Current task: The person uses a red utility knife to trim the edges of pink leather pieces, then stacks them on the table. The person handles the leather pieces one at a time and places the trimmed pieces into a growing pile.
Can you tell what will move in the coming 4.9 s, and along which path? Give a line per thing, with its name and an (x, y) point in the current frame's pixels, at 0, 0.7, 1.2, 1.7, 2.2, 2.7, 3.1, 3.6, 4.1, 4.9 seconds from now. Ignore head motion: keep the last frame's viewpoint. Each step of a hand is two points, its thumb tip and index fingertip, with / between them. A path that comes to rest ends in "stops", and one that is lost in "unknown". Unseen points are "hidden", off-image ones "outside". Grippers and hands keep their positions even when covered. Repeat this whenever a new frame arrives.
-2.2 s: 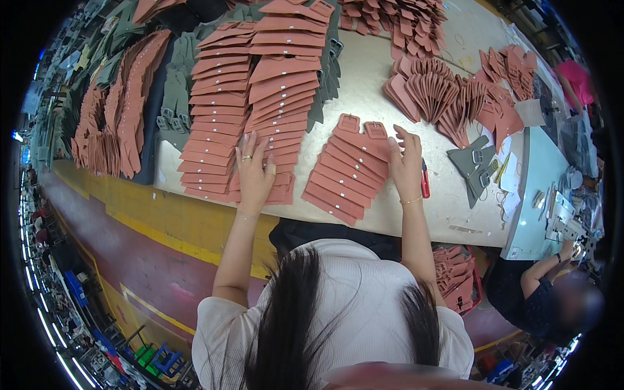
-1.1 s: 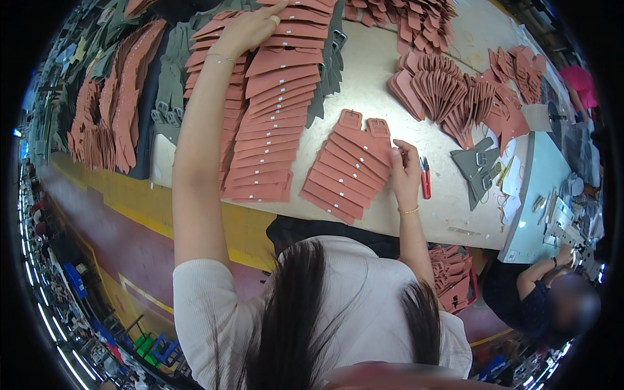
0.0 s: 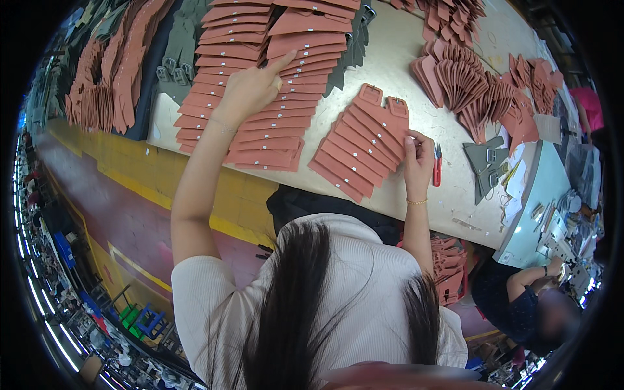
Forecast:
left hand: (273, 78)/(291, 52) (260, 103)/(277, 78) (259, 113)/(276, 89) (251, 128)/(269, 103) (256, 136)/(264, 113) (257, 147)/(262, 115) (257, 154)/(262, 117) (251, 164)/(254, 125) stops
right hand: (407, 139)/(408, 132) (405, 136)/(408, 129) (405, 136)/(407, 130) (405, 135)/(406, 129) (407, 135)/(407, 129) (407, 134)/(407, 128) (406, 134)/(407, 128) (406, 134)/(407, 128) (400, 135)/(409, 126) (398, 134)/(410, 120)

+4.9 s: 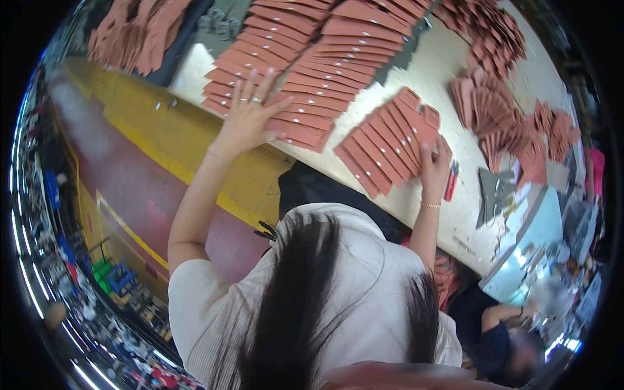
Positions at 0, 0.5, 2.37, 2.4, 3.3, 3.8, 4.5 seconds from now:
left hand: (276, 134)/(293, 97) (297, 143)/(294, 99) (297, 88)/(271, 58) (298, 86)/(272, 56) (310, 62)/(285, 57) (324, 48)/(309, 10) (318, 31)/(311, 8)
right hand: (423, 143)/(435, 133) (430, 144)/(441, 135) (434, 151)/(446, 142) (433, 151)/(445, 142) (429, 153)/(443, 144) stops

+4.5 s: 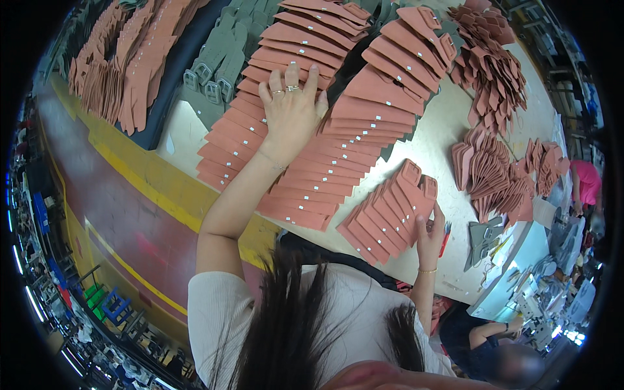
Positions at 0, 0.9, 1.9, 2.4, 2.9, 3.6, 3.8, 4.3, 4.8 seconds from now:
pink leather piece with buckles: (417, 191) (417, 191) (415, 194) (417, 195) (424, 197) (451, 259) stops
left hand: (320, 95)/(313, 68) (310, 69)/(336, 28) (304, 75)/(327, 40) (313, 89)/(325, 58) (295, 111)/(294, 79) unknown
right hand: (419, 215)/(435, 201) (416, 217)/(433, 204) (413, 218)/(431, 202) (422, 214)/(429, 211) (435, 213)/(435, 209) (458, 260)/(468, 260) (427, 225)/(444, 216) (405, 211)/(427, 201) (412, 211)/(421, 204)

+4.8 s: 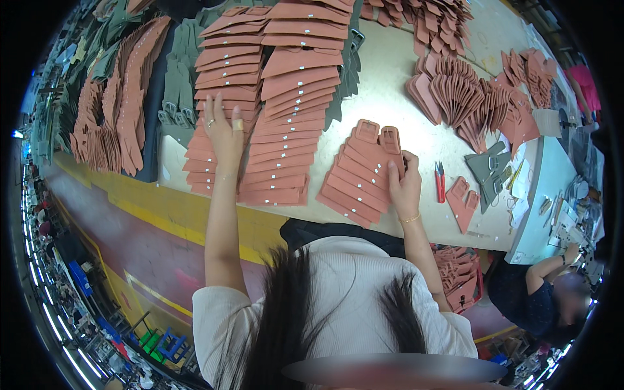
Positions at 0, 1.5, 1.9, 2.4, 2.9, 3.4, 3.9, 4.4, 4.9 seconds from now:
left hand: (242, 109)/(221, 93) (287, 64)/(288, 39) (289, 80)/(285, 55) (289, 97)/(280, 69) (287, 111)/(270, 81) (284, 120)/(267, 90) (279, 132)/(269, 103) (275, 143)/(270, 119) (275, 156)/(272, 134)

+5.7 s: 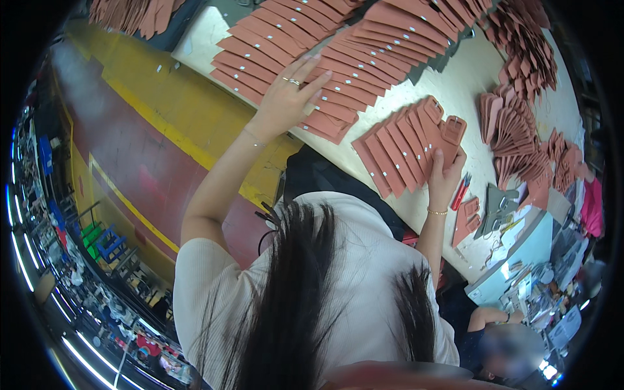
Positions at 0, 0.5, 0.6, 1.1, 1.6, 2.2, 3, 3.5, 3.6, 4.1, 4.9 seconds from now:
left hand: (314, 92)/(330, 73) (322, 96)/(317, 62) (323, 95)/(310, 57) (326, 97)/(307, 62) (322, 88)/(289, 57) (326, 69)/(292, 53) (337, 59)/(309, 26) (348, 36)/(319, 14) (365, 33)/outside (417, 20)/outside (413, 20)/outside

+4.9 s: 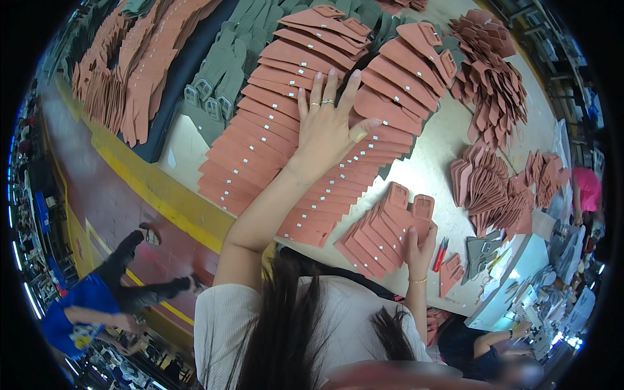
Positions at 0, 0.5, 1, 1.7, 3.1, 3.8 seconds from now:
pink leather piece with buckles: (407, 214) (405, 214) (406, 214) (405, 215) (454, 265) (461, 272)
left hand: (376, 121)/(352, 73) (322, 76)/(331, 59) (337, 75)/(321, 59) (357, 58)/(335, 36) (321, 51)/(314, 22) (319, 92)/(325, 59)

